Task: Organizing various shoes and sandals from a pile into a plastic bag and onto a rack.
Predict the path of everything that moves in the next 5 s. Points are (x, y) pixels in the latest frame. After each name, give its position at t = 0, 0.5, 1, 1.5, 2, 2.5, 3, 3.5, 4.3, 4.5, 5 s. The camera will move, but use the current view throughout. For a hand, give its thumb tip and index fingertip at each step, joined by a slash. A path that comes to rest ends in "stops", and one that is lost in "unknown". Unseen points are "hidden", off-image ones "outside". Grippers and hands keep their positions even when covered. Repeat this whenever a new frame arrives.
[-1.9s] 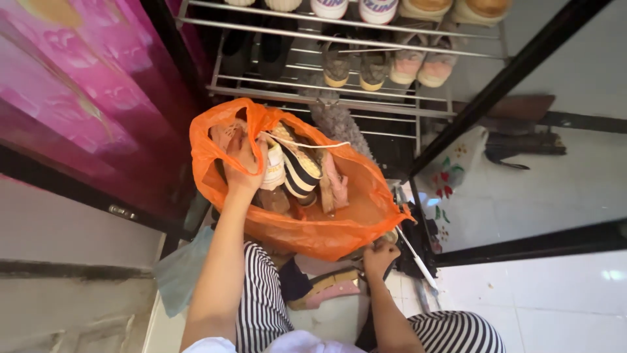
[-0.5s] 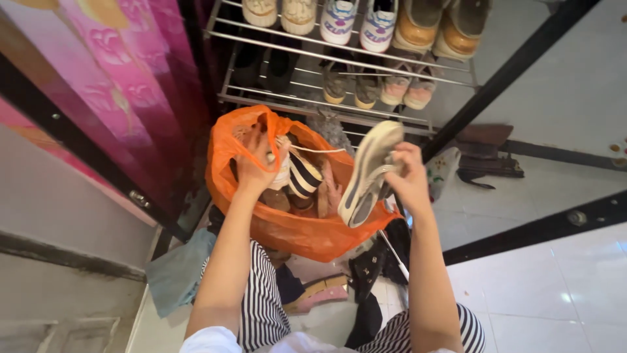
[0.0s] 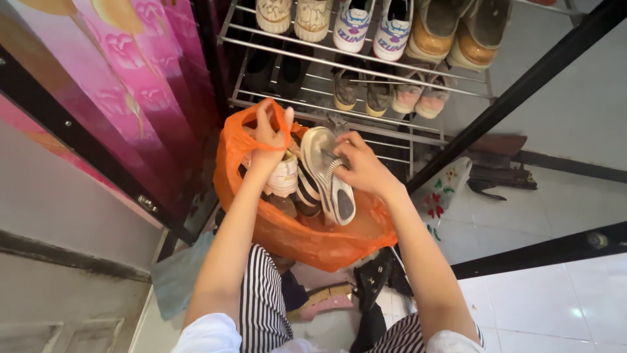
cream flip-flop sandal with beaded strap: (327, 176) (319, 157) (313, 152) (308, 156) (316, 162) (328, 161) (331, 159) (327, 161) (339, 173) (335, 176) (347, 184)
orange plastic bag of shoes: (299, 192) (298, 190) (299, 182) stops
left hand: (292, 114)/(276, 100) (252, 83)/(254, 74) (248, 54)/(261, 74) (244, 60)/(249, 54) (242, 70)/(247, 62) (254, 83)/(259, 83) (305, 129)/(297, 128) (333, 168)/(324, 158) (329, 159)/(335, 163) (324, 156)/(337, 167) (338, 172)/(345, 172)
right hand: (339, 170)/(338, 157) (330, 137)/(319, 128) (319, 141)/(309, 127) (313, 148)/(307, 128) (322, 196)/(332, 169) (336, 183)/(345, 162) (347, 177)/(351, 158) (321, 207)/(332, 179) (334, 199)/(342, 188) (342, 193)/(351, 177) (366, 183)/(370, 171)

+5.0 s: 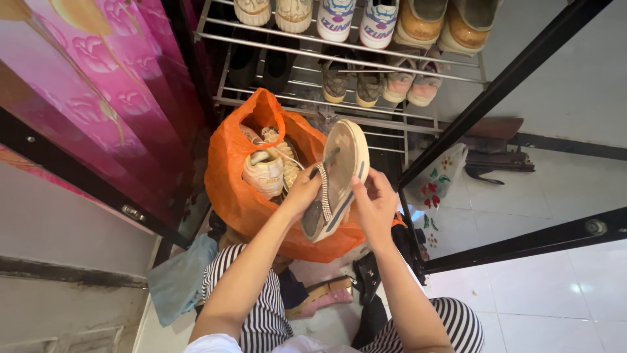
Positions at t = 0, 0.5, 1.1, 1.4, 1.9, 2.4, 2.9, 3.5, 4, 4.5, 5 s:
cream flip-flop sandal with beaded strap: (336, 180) (340, 180) (348, 182) (350, 187) (353, 188) (347, 175) (346, 170) (334, 164) stops
left hand: (327, 169)/(334, 168) (331, 176)/(332, 159) (339, 193)/(338, 162) (343, 210)/(349, 178) (342, 208)/(346, 184) (342, 192)/(345, 178) (326, 165)/(350, 176) (315, 159)/(342, 172) (316, 159)/(342, 169) (315, 161)/(340, 167) (313, 162)/(333, 167)
right hand: (355, 179)/(359, 167) (365, 177)/(371, 161) (379, 165)/(383, 150) (389, 171)/(392, 152) (394, 174)/(387, 156) (353, 183)/(385, 159) (372, 166)/(379, 158) (421, 216)/(417, 219) (371, 270)/(369, 272) (360, 231)/(366, 224) (319, 240)/(325, 221)

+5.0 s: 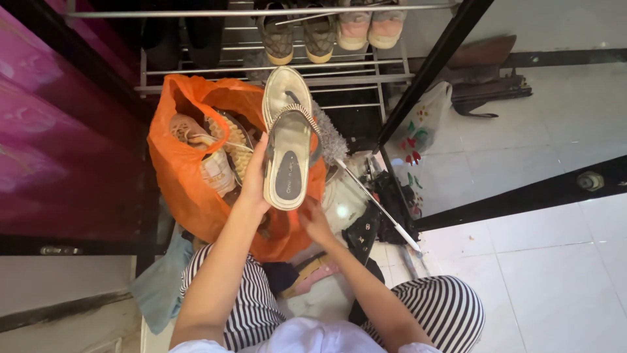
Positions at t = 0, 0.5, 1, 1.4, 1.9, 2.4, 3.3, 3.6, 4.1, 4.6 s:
cream flip-flop sandal with beaded strap: (288, 137) (287, 135) (285, 134) (279, 132) (279, 127) (310, 137) (304, 125) (315, 129) (307, 118) (339, 140)
navy blue cloth: (280, 276) (280, 276) (280, 276) (274, 272) (300, 223) (305, 170) (297, 191) (311, 172) (289, 190) (342, 154)
left hand: (264, 136)/(289, 137) (264, 133)/(290, 135) (262, 133)/(289, 135) (257, 132)/(284, 136) (267, 127)/(291, 134) (297, 135)/(317, 139) (289, 129)/(316, 141) (296, 131)/(318, 143) (287, 127)/(315, 139) (325, 153)/(335, 146)
right hand: (300, 213)/(303, 192) (327, 199)/(326, 193) (286, 281)/(284, 280) (281, 268)/(286, 272) (335, 194)/(346, 183) (314, 164)/(314, 145) (312, 188)/(305, 171) (319, 163)/(317, 147) (304, 192)/(302, 173) (338, 156)/(336, 137)

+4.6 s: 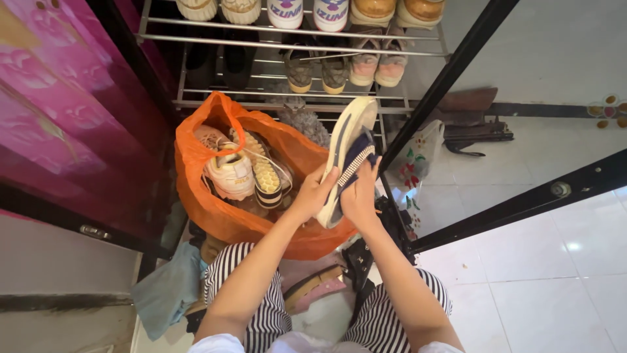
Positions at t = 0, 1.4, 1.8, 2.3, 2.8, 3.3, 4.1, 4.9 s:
cream flip-flop sandal with beaded strap: (347, 160) (338, 161) (325, 146) (339, 166) (345, 172) (349, 197) (303, 145) (291, 155)
navy blue cloth: (358, 160) (365, 185) (315, 194) (343, 169) (347, 181) (385, 161) (318, 196) (316, 204)
left hand: (335, 169)/(343, 165) (323, 159)/(334, 160) (307, 150)/(320, 157) (330, 161)/(325, 148) (334, 168)/(333, 155) (352, 178)/(353, 172) (281, 140)/(304, 139) (271, 148)/(297, 153)
right hand: (347, 172)/(346, 155) (369, 169)/(364, 165) (319, 197)/(317, 173) (347, 178)/(343, 154) (355, 183)/(354, 158) (397, 154)/(402, 133) (309, 212)/(309, 194) (313, 224)/(309, 207)

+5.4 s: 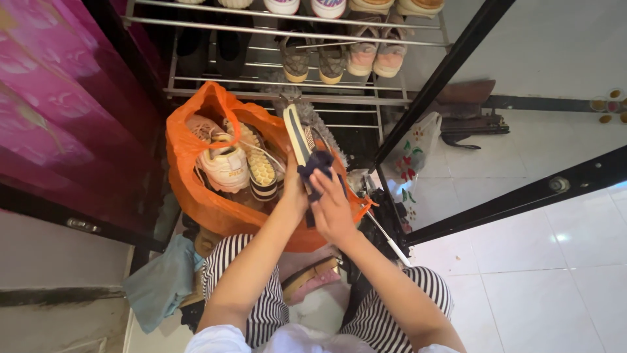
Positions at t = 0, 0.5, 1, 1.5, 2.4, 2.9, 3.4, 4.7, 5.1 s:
cream flip-flop sandal with beaded strap: (303, 149) (312, 150) (322, 142) (330, 150) (328, 147) (312, 138) (319, 149) (338, 173) (339, 168)
navy blue cloth: (316, 175) (318, 178) (322, 182) (317, 185) (325, 186) (332, 194) (336, 188) (356, 178) (351, 183)
left hand: (284, 147)/(310, 151) (301, 141)/(325, 149) (302, 139)/(322, 146) (308, 149)/(327, 154) (308, 149)/(325, 158) (300, 139)/(319, 142) (312, 147)/(319, 145) (340, 187)/(336, 163) (338, 183)/(335, 160)
right hand: (316, 200)/(314, 177) (328, 181)/(322, 162) (324, 195)/(325, 171) (318, 199)/(318, 180) (321, 200)/(322, 186) (337, 195)/(330, 180) (338, 187)/(338, 165) (353, 167)/(359, 154) (350, 177)/(350, 169)

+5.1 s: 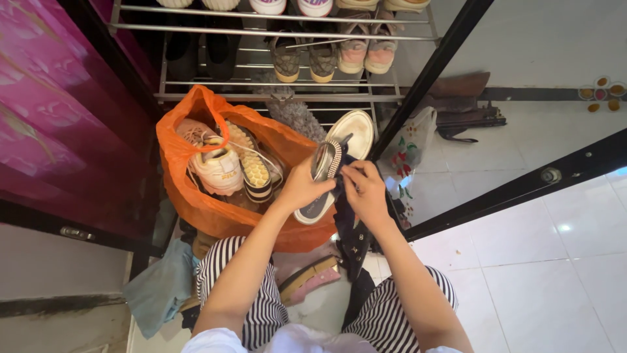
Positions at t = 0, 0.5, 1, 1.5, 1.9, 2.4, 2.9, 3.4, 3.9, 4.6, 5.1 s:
cream flip-flop sandal with beaded strap: (334, 167) (333, 167) (338, 183) (331, 172) (340, 186) (345, 191) (343, 190) (336, 181) (337, 187) (335, 184) (341, 192)
navy blue cloth: (346, 181) (351, 174) (375, 155) (357, 163) (385, 144) (380, 143) (386, 135) (356, 164) (361, 171) (356, 163) (385, 160)
left hand: (333, 182)/(329, 158) (337, 181)/(330, 151) (343, 196)/(337, 166) (335, 185)/(329, 154) (343, 200)/(341, 174) (343, 180)/(340, 165) (346, 192)/(350, 198) (337, 191)/(342, 186) (341, 196)/(345, 195) (339, 192)/(343, 191) (345, 201)/(346, 199)
right hand: (345, 175)/(345, 167) (344, 173)/(346, 161) (372, 155)/(380, 135) (350, 172)/(354, 156) (385, 152)/(385, 138) (382, 151)/(386, 140) (384, 153)/(388, 141) (343, 182)/(341, 174) (352, 179)/(354, 173) (348, 173)/(346, 168) (395, 150)/(396, 142)

